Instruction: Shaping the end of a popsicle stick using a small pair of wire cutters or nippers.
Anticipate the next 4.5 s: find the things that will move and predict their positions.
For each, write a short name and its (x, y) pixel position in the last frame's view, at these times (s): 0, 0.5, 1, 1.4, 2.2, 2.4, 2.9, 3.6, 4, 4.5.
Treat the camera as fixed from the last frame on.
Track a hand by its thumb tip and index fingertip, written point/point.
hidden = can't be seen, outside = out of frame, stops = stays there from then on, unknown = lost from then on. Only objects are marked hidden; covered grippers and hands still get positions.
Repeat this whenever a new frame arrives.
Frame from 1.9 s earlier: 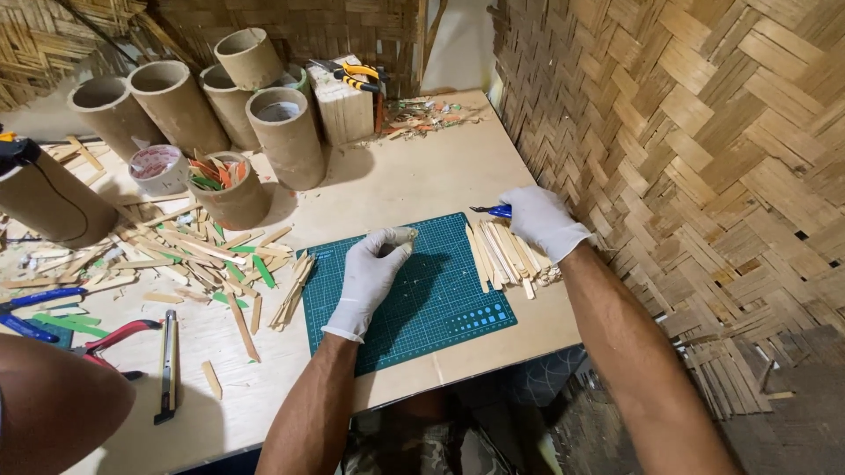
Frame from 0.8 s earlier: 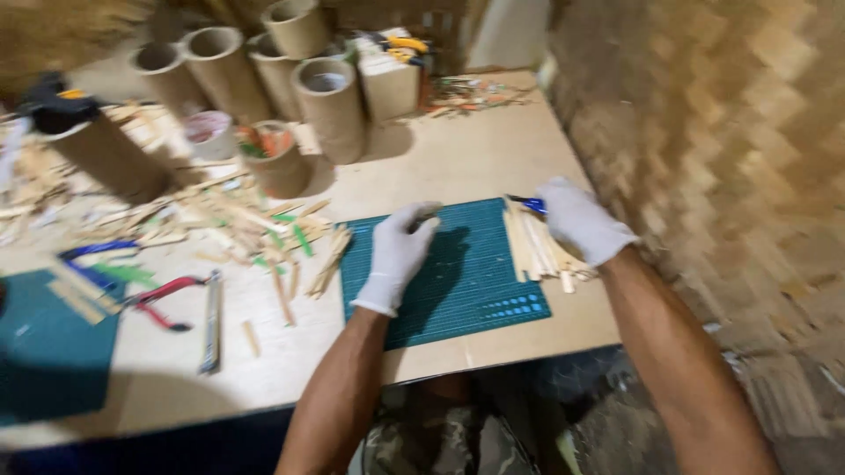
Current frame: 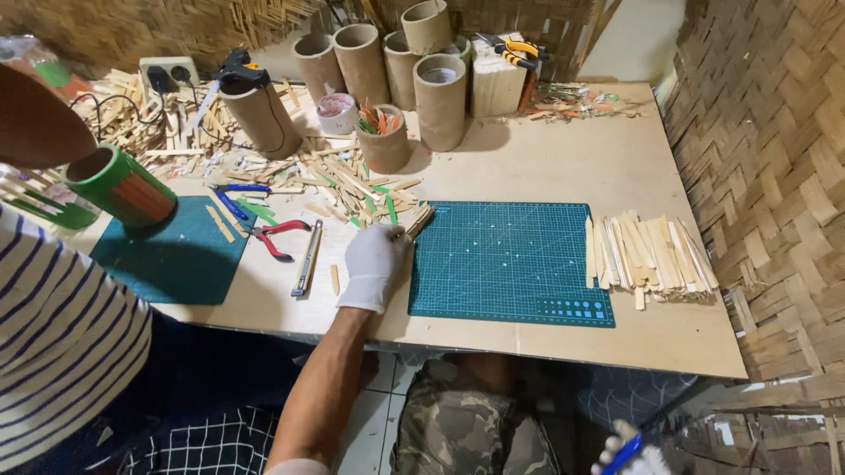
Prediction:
blue-handled wire nippers: (623, 453) outside outside (656, 401) (649, 246) (665, 244) (652, 264) (685, 275) (689, 283) (682, 259)
pointed wooden popsicle stick: hidden hidden hidden (459, 160) (506, 185) (518, 189) (520, 195) (524, 201) stops
left hand: (408, 231)/(409, 238) (396, 235)/(390, 233) (402, 237)/(390, 228) (464, 195)/(459, 203) (514, 194)/(510, 193) (524, 202)/(522, 200) (528, 210)/(530, 207) (529, 216)/(534, 207) (531, 219)/(539, 213) (529, 219)/(537, 213)
right hand: (628, 426)/(614, 420) (618, 468)/(600, 455) (597, 470)/(585, 454) (626, 391)/(622, 390) (645, 261)/(651, 263) (654, 257)/(659, 257) (646, 280)/(651, 278) (653, 282)/(655, 271) (657, 284)/(662, 282) (653, 269)/(664, 269)

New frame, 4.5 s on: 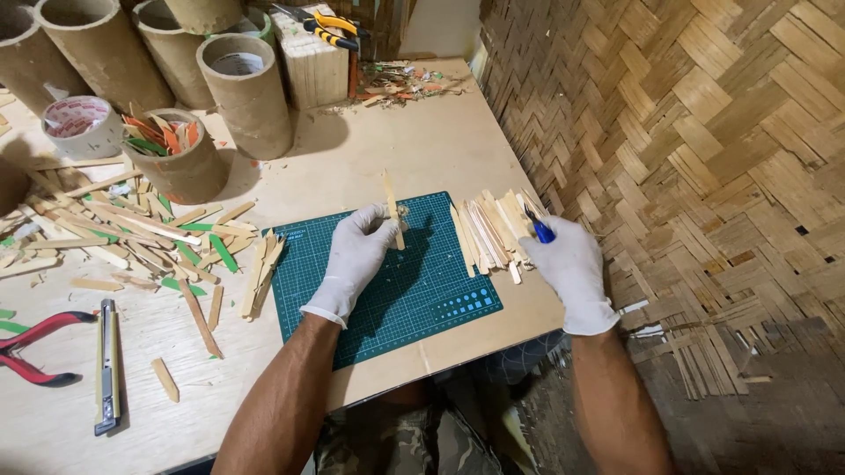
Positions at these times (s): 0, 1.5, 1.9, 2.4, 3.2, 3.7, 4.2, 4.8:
blue-handled wire nippers: (540, 228) (432, 172) (417, 179) (410, 187) (408, 199) (406, 200) (419, 183) (413, 188)
plain wooden popsicle stick: hidden (399, 208) (387, 204) (381, 211) hidden hidden (393, 211) (388, 202)
left hand: (402, 225)/(408, 217) (388, 212)/(383, 201) (383, 223)/(384, 210) (382, 223)/(382, 213) (384, 227)/(380, 238) (387, 223)/(377, 235) (400, 231)/(392, 218) (399, 221)/(394, 223)
right hand: (521, 244)/(527, 240) (409, 183)/(404, 169) (391, 184)/(394, 176) (386, 191)/(389, 183) (387, 197)/(396, 196) (388, 200)/(396, 196) (388, 197)/(399, 189) (382, 203)/(389, 190)

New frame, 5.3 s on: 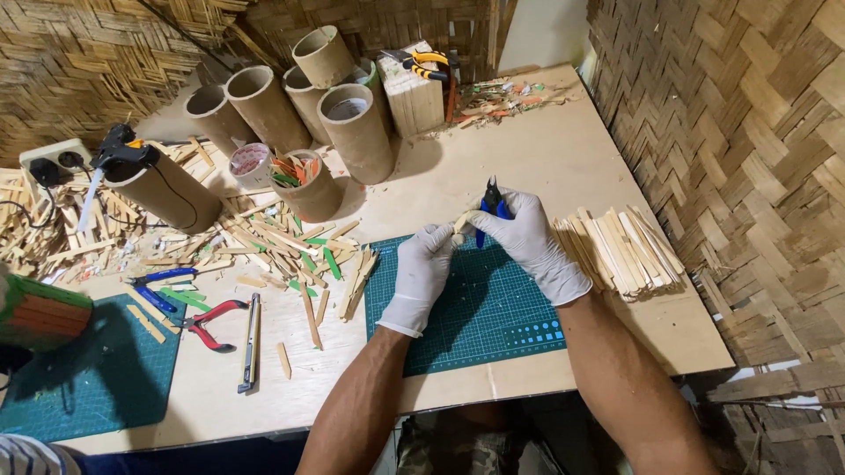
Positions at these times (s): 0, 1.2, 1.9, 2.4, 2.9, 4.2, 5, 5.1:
blue-handled wire nippers: (492, 202) (493, 202) (501, 195) (495, 199) (493, 202) (513, 191) (495, 214) (486, 223)
pointed wooden popsicle stick: (459, 226) (468, 246) (475, 243) (476, 251) (465, 237) (471, 236) (469, 248) (464, 248)
plain wooden popsicle stick: (461, 223) (468, 243) (476, 240) (476, 248) (465, 234) (474, 234) (470, 245) (464, 247)
left hand: (467, 237)/(462, 231) (478, 241)/(486, 248) (479, 245)/(488, 240) (480, 254)/(491, 253) (469, 242)/(474, 234) (462, 246)/(474, 257) (472, 251)/(473, 233) (474, 251)/(469, 233)
right hand: (455, 216)/(463, 211) (464, 215)/(470, 215) (473, 204)/(483, 212) (466, 210)/(479, 216) (459, 204)/(474, 211) (481, 205)/(494, 217) (475, 222)/(488, 224) (468, 230)/(475, 227)

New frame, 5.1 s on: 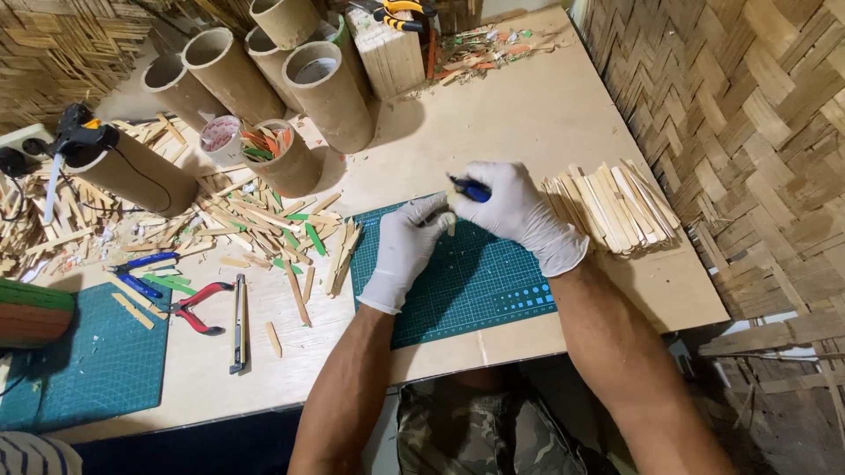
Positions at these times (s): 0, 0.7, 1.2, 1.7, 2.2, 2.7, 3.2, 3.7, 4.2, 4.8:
blue-handled wire nippers: (471, 189) (471, 194) (464, 193) (472, 188) (475, 180) (504, 153) (497, 158) (487, 165) (480, 186) (448, 198)
pointed wooden popsicle stick: (450, 216) (445, 208) (448, 207) (450, 206) (455, 200) (464, 189) (457, 194) (453, 192) (431, 178) (395, 175)
plain wooden popsicle stick: (450, 215) (445, 207) (448, 205) (451, 204) (455, 197) (466, 186) (459, 190) (454, 189) (432, 174) (397, 171)
left hand: (461, 218)/(455, 200) (464, 218)/(459, 216) (465, 218)/(459, 214) (460, 218)/(460, 209) (464, 212)/(460, 200) (464, 212)/(465, 204) (462, 211)/(463, 199) (453, 204)/(459, 202) (429, 195)/(433, 204) (399, 183)/(408, 187)
right hand: (452, 197)/(459, 194) (443, 207)/(444, 190) (442, 195)/(452, 193) (444, 200)/(452, 190) (448, 188)/(455, 189) (471, 162)/(483, 166) (467, 165)/(481, 175) (457, 175)/(469, 184) (461, 168)/(448, 171) (430, 208)/(432, 217)

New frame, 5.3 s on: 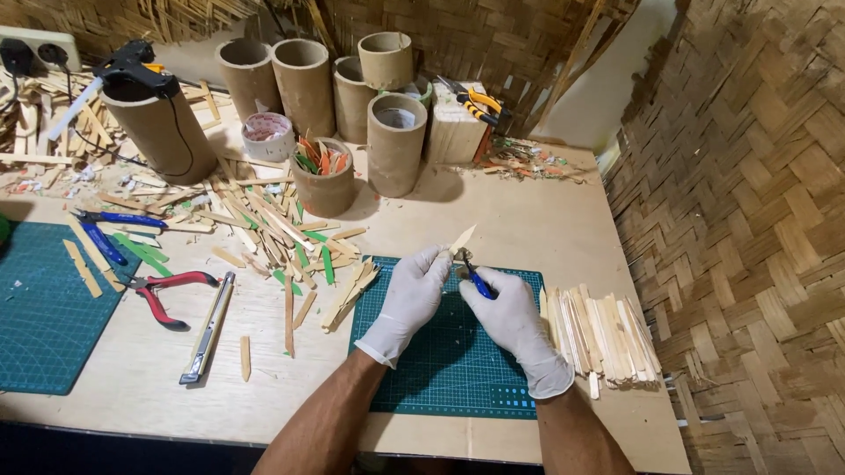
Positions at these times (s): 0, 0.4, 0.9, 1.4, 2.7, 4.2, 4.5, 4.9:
blue-handled wire nippers: (477, 278) (520, 256) (520, 261) (484, 275) (476, 281) (469, 283) stops
pointed wooden popsicle stick: (459, 243) (482, 260) (489, 269) (460, 244) (459, 249) stops
plain wooden popsicle stick: (462, 240) (484, 258) (492, 266) (463, 241) (461, 247) stops
left hand: (451, 250)/(459, 265) (474, 274)/(466, 297) (482, 275)/(478, 299) (451, 259)/(465, 256) (448, 263)/(459, 260) (446, 263)/(455, 262) stops
right hand: (459, 277)/(468, 296) (478, 258)/(485, 251) (480, 262)/(490, 265) (467, 275)/(471, 264) (467, 278)/(466, 297) (455, 275)/(459, 280) (455, 280)/(459, 273) (457, 276)/(454, 285)

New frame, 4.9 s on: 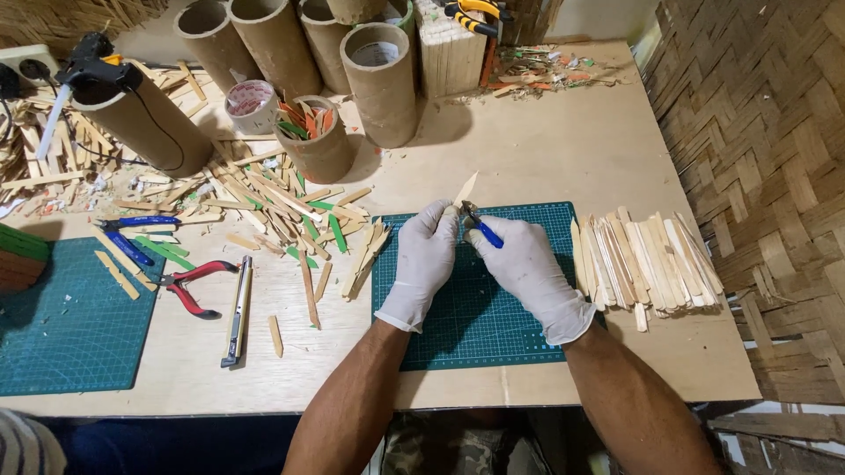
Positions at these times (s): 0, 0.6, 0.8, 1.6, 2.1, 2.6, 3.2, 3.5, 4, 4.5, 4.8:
blue-handled wire nippers: (483, 228) (484, 229) (485, 229) (514, 212) (522, 243) (531, 244) (530, 246) (529, 247) (538, 252) (541, 251) (557, 233)
pointed wooden popsicle stick: (463, 191) (464, 191) (465, 192) (474, 192) (490, 221) (498, 231) (499, 238) (498, 237) (506, 241) (508, 234) (499, 205)
plain wooden popsicle stick: (466, 189) (467, 189) (468, 190) (477, 189) (492, 219) (500, 229) (502, 236) (500, 235) (508, 240) (510, 232) (502, 203)
left hand: (457, 209)/(464, 204) (458, 210)/(467, 203) (458, 210)/(465, 203) (466, 210)/(469, 218) (473, 233)/(486, 224) (480, 241)/(493, 231) (481, 244)/(494, 235) (481, 243)/(494, 234) (489, 248)/(500, 237) (489, 244)/(502, 233) (484, 221)/(496, 219)
right hand: (470, 222)/(470, 231) (473, 221)/(488, 252) (475, 224)/(491, 253) (490, 226)/(489, 238) (504, 261)/(495, 239) (515, 267)/(508, 245) (517, 270)/(511, 246) (516, 262)/(512, 250) (519, 263)/(536, 269) (526, 264)/(525, 247) (524, 252)/(526, 229)

